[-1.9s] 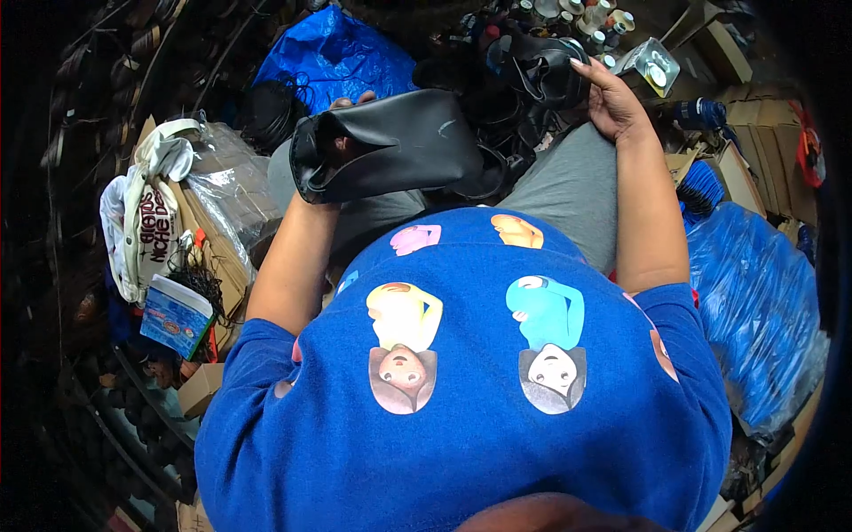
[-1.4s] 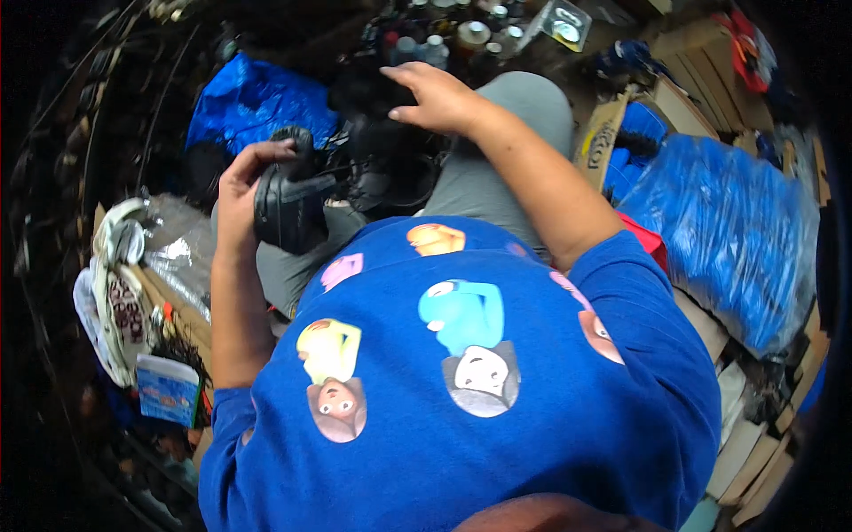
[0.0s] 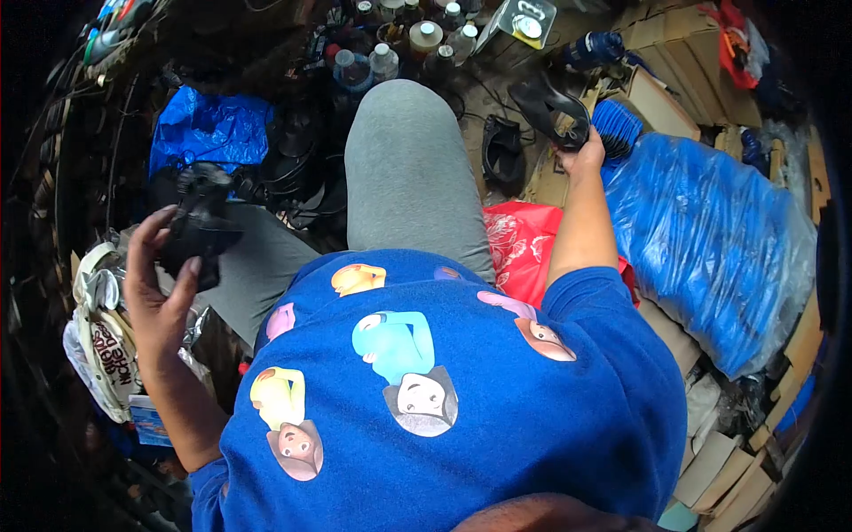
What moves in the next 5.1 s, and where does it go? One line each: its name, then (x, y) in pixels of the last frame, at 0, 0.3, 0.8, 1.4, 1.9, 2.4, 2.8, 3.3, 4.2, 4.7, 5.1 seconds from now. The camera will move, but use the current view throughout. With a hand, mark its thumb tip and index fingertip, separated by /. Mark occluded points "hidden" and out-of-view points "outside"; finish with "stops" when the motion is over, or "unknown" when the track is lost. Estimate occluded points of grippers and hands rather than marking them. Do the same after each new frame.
black leather shoe upper: (200, 229) (170, 244) (172, 258) (202, 252) (201, 252) (202, 243) (235, 190) (323, 61) (516, 66) (580, 105) (522, 116)
black leather shoe upper: (551, 112) (538, 85) (276, 107) (189, 220) (194, 222) (196, 217) (239, 157) (344, 44) (526, 49) (587, 103) (528, 107)
left hand: (191, 264)/(166, 210) (196, 277)/(179, 237) (238, 282)/(225, 257) (243, 275)/(189, 265) (239, 272)/(194, 262) (222, 277)/(192, 262) (222, 264)/(198, 253) (228, 249)/(208, 236) (207, 240)/(194, 230) (209, 242)/(198, 232) (202, 264)/(193, 256)
right hand: (590, 124)/(576, 115) (601, 108)/(582, 98) (366, 49)/(311, 35) (219, 252)/(210, 229) (248, 270)/(226, 237) (236, 261)/(217, 227) (288, 225)/(260, 183) (357, 33)/(354, 30) (587, 40)/(557, 27) (533, 94)/(546, 90) (511, 153)/(516, 144)

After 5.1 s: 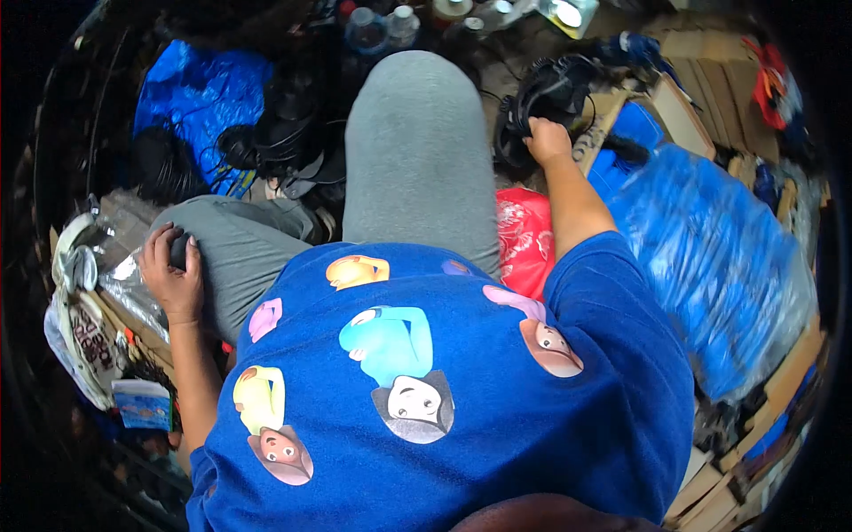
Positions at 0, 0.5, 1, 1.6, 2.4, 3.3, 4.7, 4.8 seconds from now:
black shoe upper with lace: hidden (338, 153) (360, 150) (242, 184) (210, 231) (97, 354) (188, 274) (180, 280)
left hand: (186, 240)/(176, 231) (245, 203)/(232, 179) (368, 166)/(359, 156) (170, 164)/(196, 147) (142, 305)/(181, 230) (113, 377)/(95, 359) (161, 295)/(148, 275) (154, 293)/(142, 274)
right hand: (527, 140)/(533, 131) (500, 148)/(502, 144) (540, 119)/(537, 114) (569, 27)/(562, 15) (341, 88)/(296, 108) (191, 213)/(207, 220) (416, 0)/(334, 14) outside/(334, 11)

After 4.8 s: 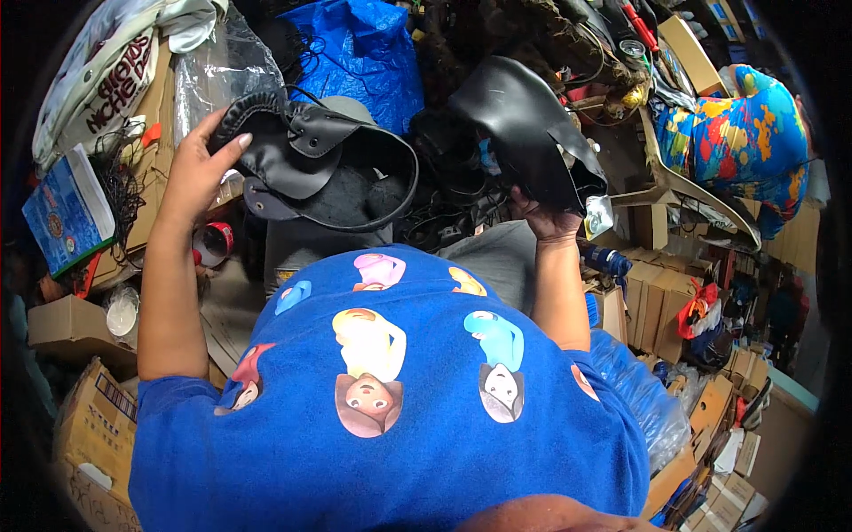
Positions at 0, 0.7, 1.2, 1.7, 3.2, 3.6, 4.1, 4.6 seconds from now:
black shoe upper with lace: (317, 162) (343, 118) (320, 108) (285, 118) (318, 138) (347, 139) (344, 138) (359, 148)
black leather shoe upper: (526, 130) (369, 100) (332, 93) (272, 106) (323, 120) (355, 124) (348, 122) (365, 135)
left hand: (248, 138)/(245, 110) (306, 55)/(317, 53) (238, 39)/(241, 26) (323, 210)/(297, 180) (359, 242)/(336, 221) (394, 235)/(370, 229) (410, 251)/(383, 234) (319, 107)/(328, 89)
right hand: (588, 185)/(554, 152) (388, 195)/(380, 158) (347, 219)/(337, 176) (384, 161)/(383, 145) (342, 98)/(377, 90) (397, 97)/(396, 97) (367, 104)/(418, 55) (385, 105)/(423, 66)

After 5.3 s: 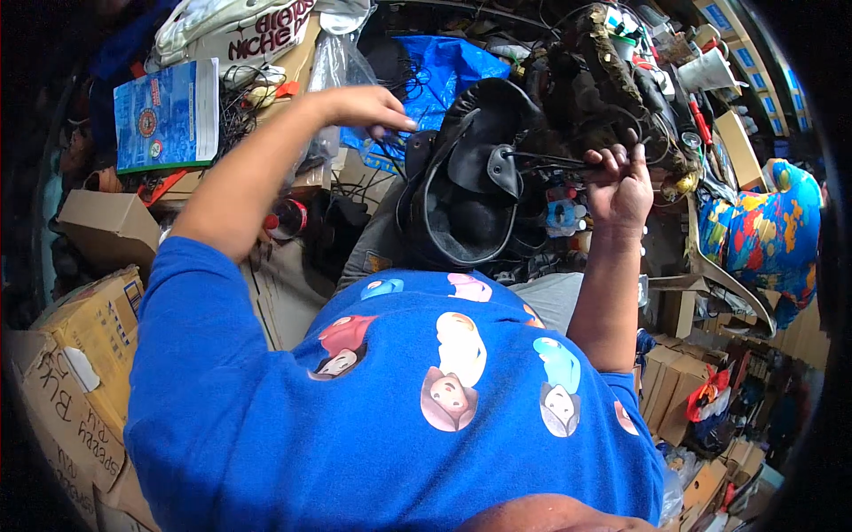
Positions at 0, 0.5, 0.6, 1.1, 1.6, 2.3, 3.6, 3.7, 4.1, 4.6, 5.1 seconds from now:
black shoe upper with lace: (463, 173) (465, 168) (459, 165) (448, 163) (449, 160) stops
black leather shoe upper: (473, 165) (473, 157) (465, 159) (453, 153) (455, 149) (452, 148) (454, 143) (454, 145) stops
left hand: (406, 132)/(395, 137) (386, 97)/(416, 83) (381, 56)/(406, 46) (596, 32)/(606, 34) (501, 21)/(503, 51) outside (480, 26)/(456, 31) (454, 17)/(411, 35) (342, 51)/(313, 59) (422, 93)/(415, 91) (409, 87)/(395, 90)
right hand: (644, 149)/(633, 135) (502, 84)/(503, 64) (479, 91)/(482, 74) (487, 41)/(466, 38) (553, 40)/(529, 18) (514, 46)/(498, 23) (498, 59)/(500, 45) (523, 87)/(527, 76) (537, 186)/(527, 207) (536, 184)/(535, 170) (505, 155)/(505, 158)

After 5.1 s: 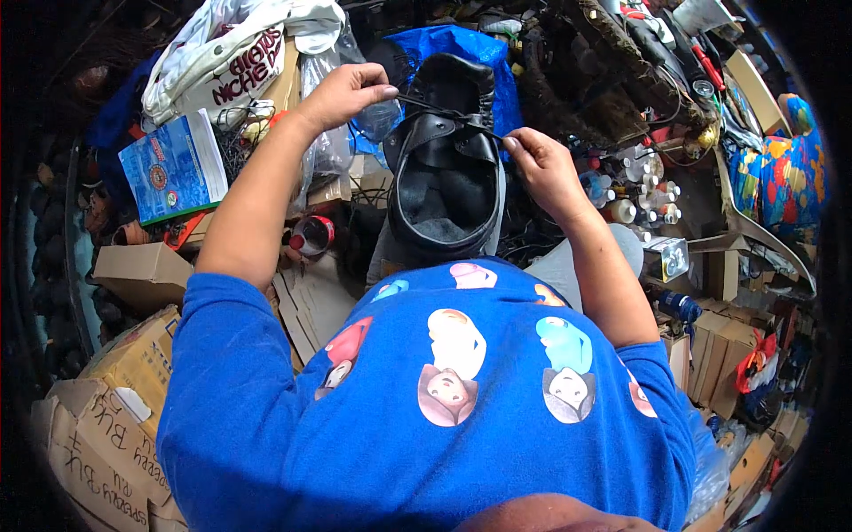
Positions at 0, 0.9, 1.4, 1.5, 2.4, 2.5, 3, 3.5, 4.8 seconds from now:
black shoe upper with lace: (449, 153) (449, 159) (452, 160) (452, 161) (442, 160) (440, 157) (443, 156) (449, 158) (472, 106)
black leather shoe upper: (451, 146) (452, 152) (454, 155) (455, 156) (445, 154) (443, 152) (445, 151) (452, 152) (473, 107)
left hand: (395, 92)/(382, 98) (481, 44)/(496, 29) (441, 99)/(448, 82) (459, 109)/(467, 78) (461, 86)/(460, 102) (461, 81)/(462, 96) (440, 72)/(445, 82) (425, 136)/(416, 109) (473, 152)/(461, 154)
right hand: (507, 142)/(509, 144) (475, 95)/(458, 102) (483, 90)/(474, 95) (478, 84)/(471, 86) (474, 123)/(476, 106) (463, 122)/(473, 106) (462, 104)/(470, 113) (505, 162)/(497, 163) (594, 249)/(596, 247)

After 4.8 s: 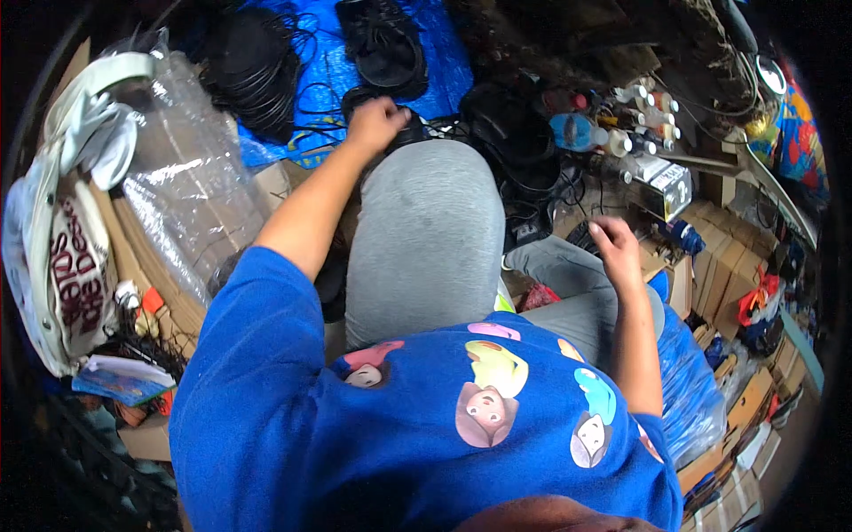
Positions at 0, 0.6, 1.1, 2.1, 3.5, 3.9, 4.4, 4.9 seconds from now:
black leather shoe upper: hidden hidden hidden hidden (593, 251) (586, 241) (599, 245) (664, 296)
black leather shoe upper: hidden hidden hidden hidden (600, 250) (592, 241) (606, 244) (668, 295)
black leather shoe upper: (383, 120) (350, 123) (317, 99) (318, 201) (441, 170) (438, 168) (454, 172) (550, 246)
black leather shoe upper: (509, 126) (514, 141) (606, 175) (670, 208) (616, 244) (603, 239) (618, 241) (675, 298)
left hand: (408, 112)/(393, 117) (335, 100)/(335, 108) (167, 137)/(201, 98) (140, 194)/(178, 161) (409, 207)/(408, 189) (407, 210)/(404, 193) (429, 199)/(431, 184) (556, 241)/(573, 227)
right hand: (592, 229)/(594, 220) (536, 150)/(536, 135) (675, 218)/(639, 198) (706, 263)/(700, 228) (592, 260)/(596, 254) (573, 257)/(579, 250) (588, 260)/(594, 257) (647, 304)/(653, 293)

